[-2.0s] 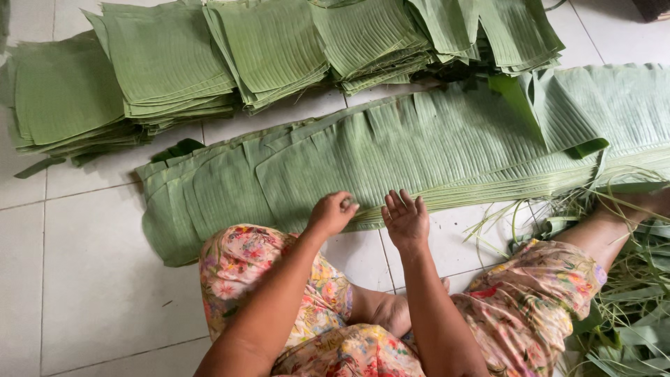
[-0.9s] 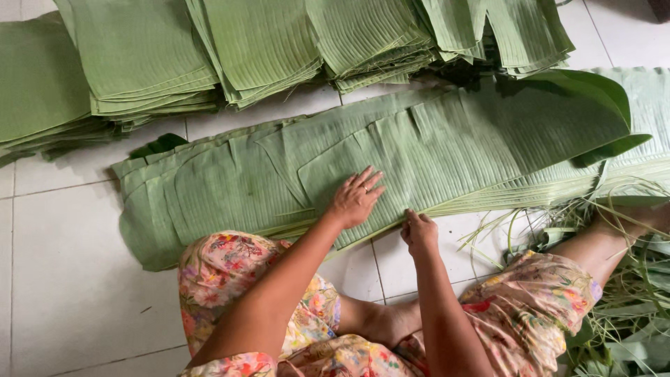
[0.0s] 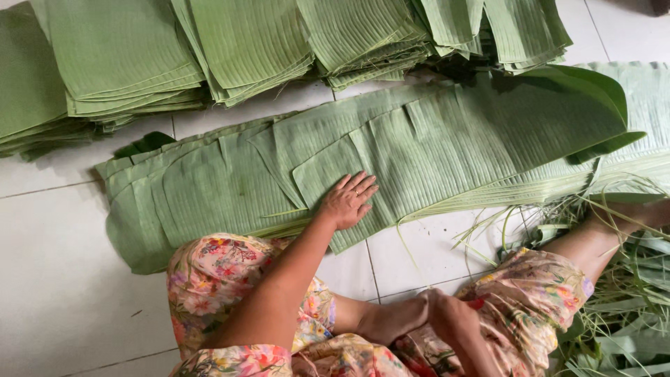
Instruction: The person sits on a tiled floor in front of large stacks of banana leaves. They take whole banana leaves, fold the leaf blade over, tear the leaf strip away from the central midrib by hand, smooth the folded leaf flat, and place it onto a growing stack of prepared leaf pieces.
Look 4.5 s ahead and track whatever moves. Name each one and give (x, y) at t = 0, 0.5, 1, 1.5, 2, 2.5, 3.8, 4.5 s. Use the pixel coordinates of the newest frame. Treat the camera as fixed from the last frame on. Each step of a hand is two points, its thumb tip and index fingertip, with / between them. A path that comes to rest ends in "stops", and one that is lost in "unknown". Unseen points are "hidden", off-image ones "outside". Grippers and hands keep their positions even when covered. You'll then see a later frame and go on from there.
long banana leaf: (459, 145) (462, 148) (477, 146) (464, 165) (429, 149) (435, 134) (516, 153) (465, 143)
thin pale green midrib strip: (369, 238) (366, 245) (354, 264) (348, 331) (365, 317) (468, 267) (440, 318) (468, 321)
left hand: (368, 206)/(375, 185) (373, 217)/(383, 205) (376, 220)/(382, 209) (337, 157)/(328, 139) (363, 201)/(367, 181) (363, 201)/(368, 181) (385, 232)/(402, 203) (361, 196)/(363, 173)
right hand: (432, 299)/(436, 301) (411, 210)/(411, 210) (412, 217)/(414, 223) (387, 268)/(385, 269) (369, 279)/(363, 282) (471, 271)/(476, 270) (504, 222)/(503, 221) (339, 271)/(340, 274)

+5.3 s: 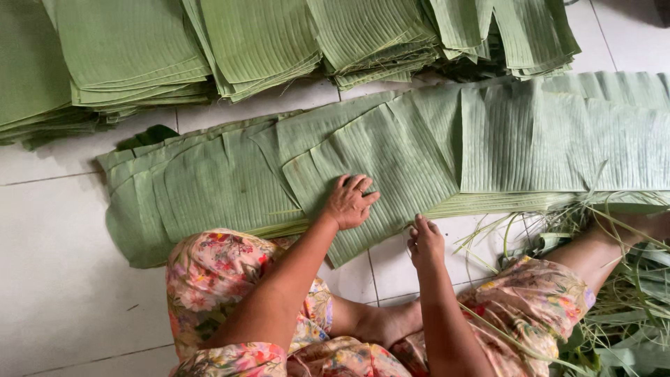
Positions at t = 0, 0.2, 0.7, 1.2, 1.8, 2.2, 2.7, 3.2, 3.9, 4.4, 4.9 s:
long banana leaf: (471, 147) (471, 148) (539, 156) (528, 157) (528, 157) (524, 167) (527, 158) (442, 161) (432, 162) (431, 160) (465, 152)
thin pale green midrib strip: (508, 337) (508, 337) (508, 337) (508, 337) (539, 336) (542, 335) (525, 339) stops
left hand: (367, 208)/(376, 195) (369, 207)/(377, 193) (366, 208)/(373, 177) (364, 197)/(368, 173) (362, 197)/(366, 174) (362, 198)/(366, 175) (365, 201)/(365, 171) (342, 149)/(334, 125) (363, 198)/(370, 178) (373, 206)/(383, 195) (376, 209)/(384, 193)
right hand: (418, 215)/(417, 220) (416, 215)/(417, 220) (468, 252)/(472, 238) (347, 260)/(349, 268) (438, 283)/(435, 285) (456, 265)/(454, 258) (449, 212)/(448, 218) (379, 242)/(378, 248) (397, 300)/(399, 302) (422, 226)/(416, 226) (441, 222)/(438, 227)

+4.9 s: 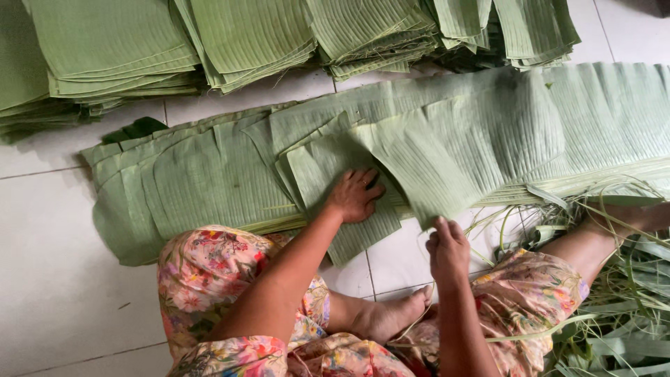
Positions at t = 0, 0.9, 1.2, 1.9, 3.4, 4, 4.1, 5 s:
long banana leaf: (466, 147) (401, 162) (401, 162) (407, 168) (366, 182) (365, 180) (365, 180) (380, 204)
left hand: (375, 205)/(383, 188) (363, 190)/(371, 170) (362, 190)/(370, 170) (367, 203)/(376, 192) (363, 187)/(371, 167) (362, 191)/(371, 174) (363, 193)/(373, 182) (363, 162)/(359, 134)
right hand: (441, 217)/(437, 222) (364, 293)/(361, 294) (453, 302)/(464, 298) (411, 218)/(406, 221) (346, 268)/(345, 276) (443, 253)/(441, 242) (417, 219)/(417, 209) (407, 257)/(403, 262)

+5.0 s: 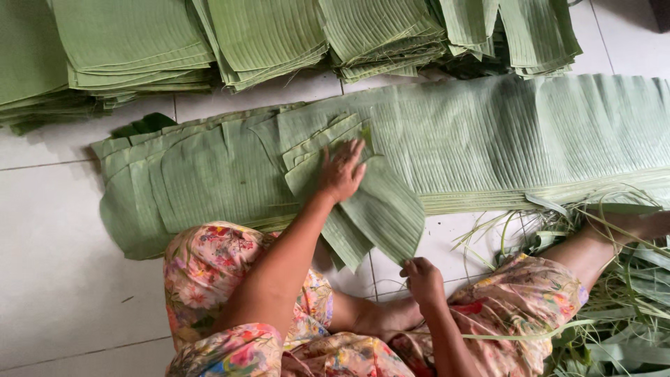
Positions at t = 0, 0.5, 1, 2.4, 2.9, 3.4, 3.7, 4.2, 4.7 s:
long banana leaf: (383, 207) (368, 211) (365, 200) (437, 189) (442, 204) (442, 204) (439, 195) (435, 189) (440, 187)
small stack of square banana leaf pieces: (325, 188) (325, 188) (329, 179) (365, 188) (391, 171) (370, 182) (295, 141) outside (39, 216)
left hand: (367, 165)/(364, 137) (370, 193)/(373, 168) (346, 195)/(327, 192) (338, 187)/(315, 186) (336, 183)/(335, 165) (325, 186)/(328, 170) (224, 178)/(222, 165) (0, 250)/outside (123, 166)/(94, 159)
right hand: (408, 261)/(404, 266) (476, 276)/(469, 269) (396, 202)/(408, 188) (389, 202)/(385, 200) (382, 195)/(389, 185) (386, 211)/(383, 209) (437, 213)/(471, 210) (443, 210)/(473, 210) (460, 206)/(464, 206)

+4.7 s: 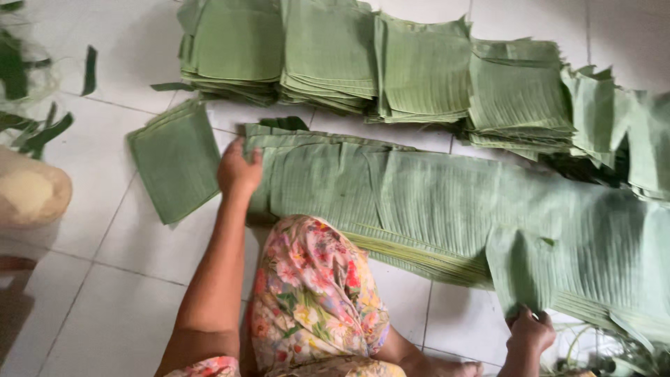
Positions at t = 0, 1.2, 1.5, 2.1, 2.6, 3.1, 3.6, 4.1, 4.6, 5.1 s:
long banana leaf: (555, 225) (555, 225) (555, 225) (555, 225) (562, 245) (584, 261) (583, 269) (558, 246) (589, 263) (606, 278)
left hand: (258, 149)/(240, 136) (386, 200)/(376, 179) (379, 191)/(371, 169) (395, 216)/(409, 214) (423, 243)/(440, 235) (428, 243)/(433, 226) (425, 222)/(432, 208) (428, 238)/(440, 230) (431, 242)/(439, 224) (427, 230)/(435, 209)
right hand: (527, 300)/(531, 302) (593, 165)/(593, 161) (424, 250)/(415, 245) (442, 260)/(444, 257) (480, 273)/(476, 279) (473, 299)/(467, 296) (480, 321)/(478, 323) (418, 266)/(410, 267) (475, 296)/(470, 292) (513, 342)/(509, 341)

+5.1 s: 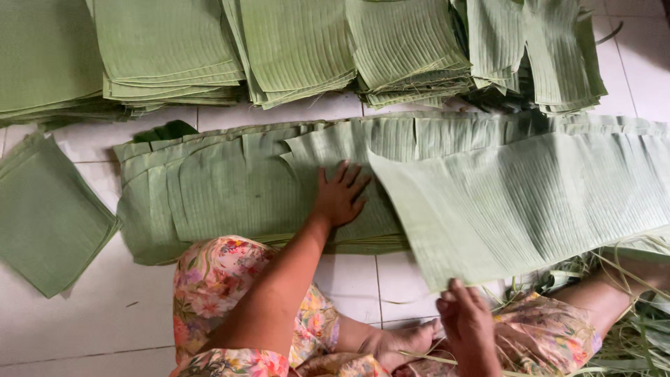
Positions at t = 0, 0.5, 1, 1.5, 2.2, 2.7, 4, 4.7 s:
long banana leaf: (529, 199) (477, 179) (519, 180) (543, 207) (467, 179) (483, 182) (446, 190) (472, 190)
left hand: (363, 200)/(365, 176) (364, 207)/(375, 195) (369, 213)/(377, 197) (371, 212)/(373, 189) (365, 208)/(376, 195) (369, 212)/(378, 194) (355, 186)/(355, 167) (372, 216)/(380, 196)
right hand: (461, 284)/(457, 284) (343, 239)/(338, 242) (424, 235)/(420, 232) (496, 294)/(489, 298) (360, 246)/(353, 248) (419, 238)/(414, 236) (356, 250)/(353, 252) (430, 245)/(425, 249)

